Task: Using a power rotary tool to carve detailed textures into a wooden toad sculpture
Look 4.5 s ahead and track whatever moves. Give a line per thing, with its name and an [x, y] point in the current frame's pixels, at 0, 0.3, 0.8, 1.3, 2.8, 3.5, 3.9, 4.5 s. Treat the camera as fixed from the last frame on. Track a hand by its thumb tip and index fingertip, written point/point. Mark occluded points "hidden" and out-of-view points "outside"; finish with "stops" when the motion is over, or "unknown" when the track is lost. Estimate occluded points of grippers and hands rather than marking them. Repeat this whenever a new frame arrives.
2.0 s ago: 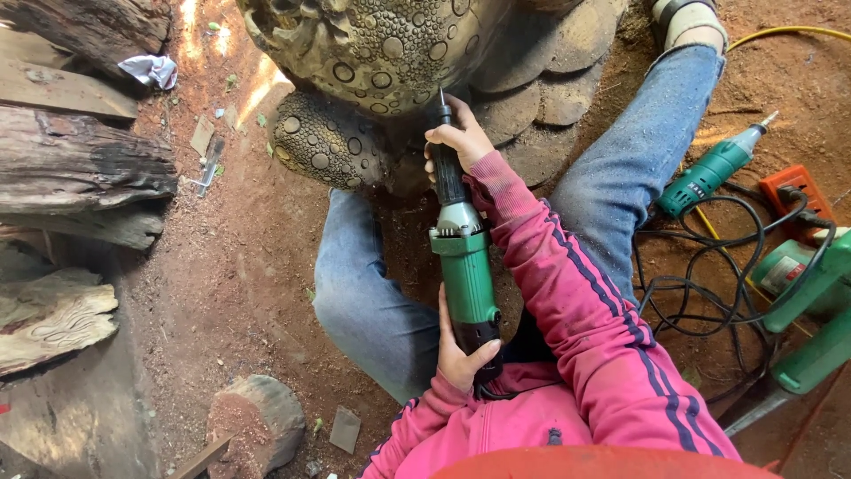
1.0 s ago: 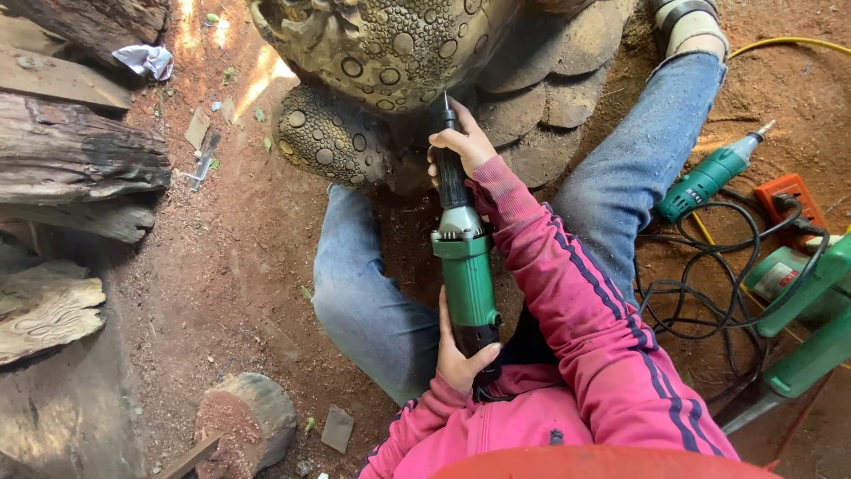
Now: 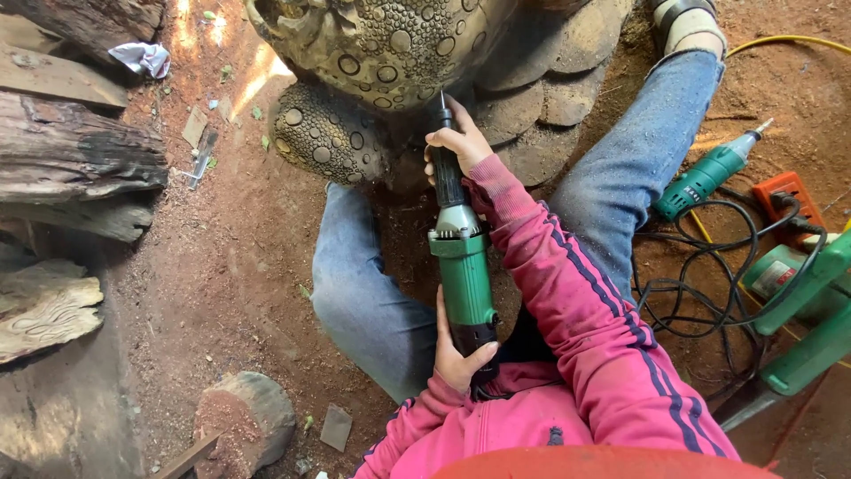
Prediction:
large green rotary grinder with black neck: [459, 253] [458, 253] [460, 251] [458, 253] [442, 262] [377, 292] [367, 289] [365, 310]
left hand: [493, 346]/[442, 290] [493, 347]/[441, 290] [494, 345]/[442, 288] [493, 347]/[441, 290] [456, 368]/[415, 291] [383, 384]/[357, 324] [388, 382]/[354, 325] [385, 400]/[354, 339]
right hand: [436, 139]/[441, 94] [434, 139]/[440, 95] [435, 138]/[439, 95] [433, 140]/[438, 96] [443, 142]/[450, 120] [370, 198]/[358, 183] [348, 194]/[347, 174] [353, 216]/[343, 181]

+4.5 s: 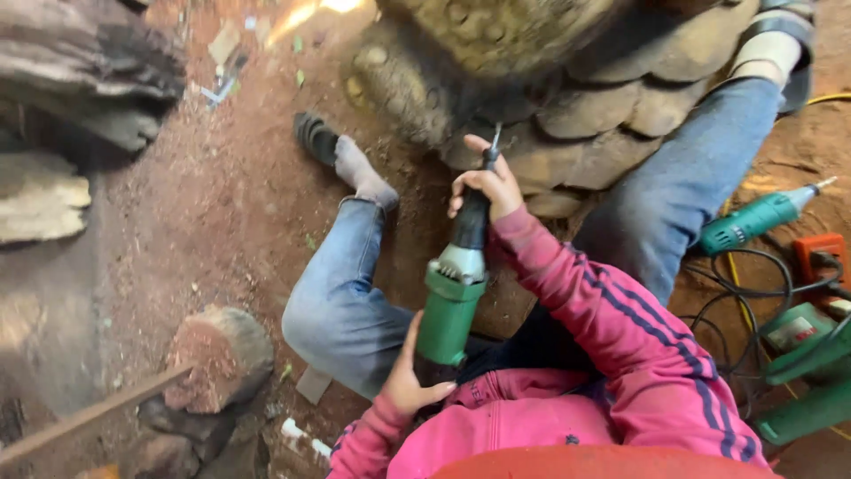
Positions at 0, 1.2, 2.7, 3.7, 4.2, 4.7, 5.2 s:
left hand: [452, 387]/[424, 312] [458, 406]/[424, 334] [469, 399]/[430, 329] stops
right hand: [475, 180]/[469, 137] [456, 195]/[473, 144] [459, 190]/[472, 143] stops

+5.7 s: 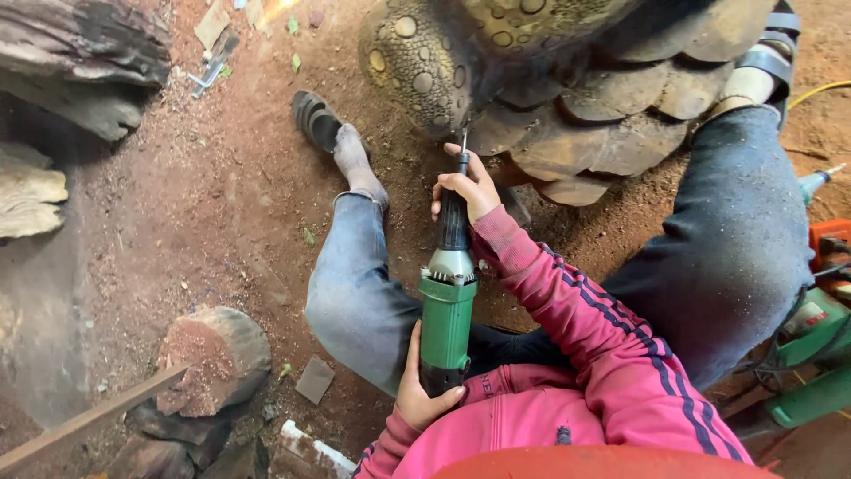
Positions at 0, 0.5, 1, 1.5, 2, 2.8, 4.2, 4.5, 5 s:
large green rotary grinder with black neck: [448, 290] [488, 263] [521, 243] [523, 239] [522, 237] [527, 237] [522, 248] [519, 242] [521, 237]
left hand: [461, 390]/[420, 323] [492, 371]/[452, 299] [531, 345]/[487, 278] [537, 338]/[492, 274] [537, 337]/[490, 275] [546, 339]/[494, 273] [527, 327]/[476, 256] [534, 329]/[500, 274] [538, 323]/[501, 270]
right hand: [447, 180]/[446, 144] [495, 150]/[510, 102] [533, 130]/[543, 86] [528, 122]/[548, 66] [528, 120]/[545, 63] [529, 119]/[538, 67] [516, 139]/[507, 92] [521, 128]/[529, 80] [521, 123]/[534, 67]

